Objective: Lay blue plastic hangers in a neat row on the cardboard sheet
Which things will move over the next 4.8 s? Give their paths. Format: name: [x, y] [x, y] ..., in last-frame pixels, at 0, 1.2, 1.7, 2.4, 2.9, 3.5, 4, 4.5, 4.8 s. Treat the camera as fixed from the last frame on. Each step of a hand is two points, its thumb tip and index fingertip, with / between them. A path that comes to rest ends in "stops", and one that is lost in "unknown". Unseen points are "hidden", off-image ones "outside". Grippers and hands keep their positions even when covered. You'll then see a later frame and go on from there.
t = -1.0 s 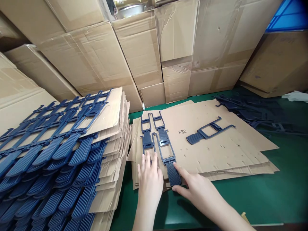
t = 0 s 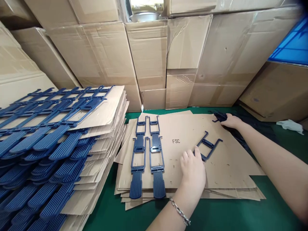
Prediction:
blue plastic hanger: [205, 150] [176, 132] [168, 131] [207, 140] [227, 150] [206, 140] [190, 135] [186, 134] [186, 135]
blue plastic hanger: [222, 117] [189, 109] [182, 117] [205, 102] [175, 132] [171, 130] [168, 130] stops
blue plastic hanger: hidden [196, 129] [183, 129] [240, 150] [254, 167] [236, 148] [219, 139] [216, 136] [216, 136]
left hand: [200, 162]/[195, 147] [187, 141]/[186, 134] [185, 139]/[183, 134] [222, 162]/[219, 159] [237, 179]/[237, 173] [224, 162]/[224, 160] [211, 153]/[205, 146] [209, 151]/[200, 142] [207, 150]/[201, 143]
right hand: [219, 122]/[224, 119] [205, 125]/[200, 124] [192, 131]/[203, 137] [206, 118]/[208, 107] [183, 150]/[179, 134] [177, 145]/[172, 138] [175, 145]/[172, 140] [169, 151]/[165, 139] unknown

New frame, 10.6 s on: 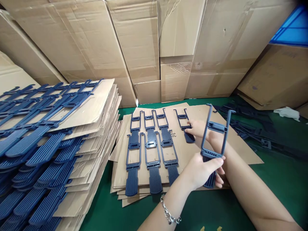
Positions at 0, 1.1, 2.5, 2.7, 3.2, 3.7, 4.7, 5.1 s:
blue plastic hanger: [214, 145] [230, 157] [239, 164] [239, 164] [236, 161] [224, 152] [201, 139] [205, 142]
left hand: [224, 159]/[225, 161] [231, 169]/[232, 169] [243, 181]/[242, 182] [241, 181]/[243, 183] [239, 177]/[240, 178] [232, 165]/[230, 167] [196, 140]/[206, 147] [206, 148]/[205, 145]

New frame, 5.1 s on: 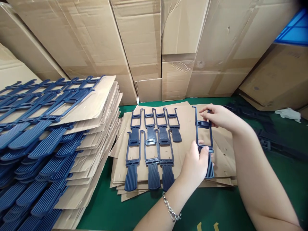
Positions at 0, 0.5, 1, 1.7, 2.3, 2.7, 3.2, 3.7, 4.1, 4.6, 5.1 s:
blue plastic hanger: [205, 141] [207, 142] [208, 142] [193, 158] [190, 162] [188, 160] [201, 161] [199, 161] [186, 161] [183, 161] [182, 160]
left hand: [205, 146]/[205, 143] [217, 157]/[194, 144] [194, 173]/[189, 157] [189, 176]/[187, 161] [229, 219]/[210, 174] [195, 195]/[210, 175] [225, 206]/[235, 199] [221, 205]/[232, 200] [197, 195]/[209, 182] [195, 190]/[202, 174] [199, 183]/[202, 172]
right hand: [202, 115]/[199, 114] [207, 117]/[202, 118] [207, 117]/[202, 119] [190, 133]/[185, 135] [183, 135]/[182, 139] [188, 133]/[187, 137] unknown

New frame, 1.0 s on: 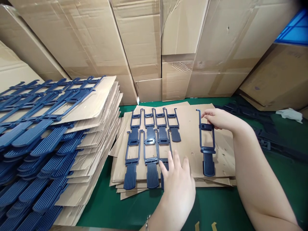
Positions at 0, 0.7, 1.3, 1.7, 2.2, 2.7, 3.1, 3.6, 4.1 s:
blue plastic hanger: [207, 142] [192, 158] [189, 162] [187, 160] [199, 161] [197, 161] [184, 161] [182, 161] [181, 160]
left hand: [192, 173]/[187, 157] [187, 176]/[185, 161] [226, 218]/[208, 174] [193, 194]/[208, 175] [221, 205]/[231, 198] [217, 204]/[228, 199] [194, 194]/[206, 181] [193, 189]/[200, 174] [197, 182]/[201, 172]
right hand: [206, 117]/[201, 120] [189, 133]/[184, 135] [182, 135]/[181, 139] [187, 133]/[186, 137] unknown

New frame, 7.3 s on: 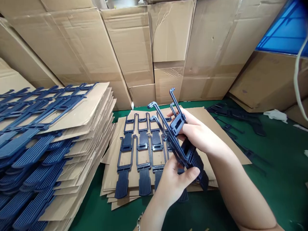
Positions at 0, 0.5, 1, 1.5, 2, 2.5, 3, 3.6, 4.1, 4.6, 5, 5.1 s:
blue plastic hanger: [182, 138] [173, 141] [181, 122] [199, 130] [187, 129] [184, 127] [182, 127] stops
blue plastic hanger: [180, 146] [175, 152] [162, 149] [159, 154] [155, 151] [159, 150] [160, 151] [159, 148] [159, 152] [229, 162] [204, 160] [203, 161]
blue plastic hanger: [176, 149] [168, 151] [153, 146] [146, 150] [143, 147] [147, 147] [149, 146] [150, 145] [146, 148] [197, 171] [214, 199] [213, 198]
left hand: [199, 168]/[193, 152] [170, 160]/[176, 151] [159, 151]/[163, 151] [147, 149]/[155, 150] [143, 148]/[149, 154] [148, 147]/[154, 152] [150, 146]/[154, 155] [150, 146]/[154, 153] [146, 148]/[152, 154] [192, 182]/[197, 192] [208, 212]/[212, 221] [208, 212]/[211, 220]
right hand: [178, 130]/[167, 119] [166, 125]/[160, 115] [179, 113]/[183, 121] [199, 128]/[200, 125] [187, 137]/[188, 131] [182, 133]/[186, 131] [179, 132]/[183, 129] [175, 128]/[178, 121] [186, 168]/[178, 150] [227, 185]/[225, 184] [210, 184]/[211, 193] [211, 184]/[211, 188]

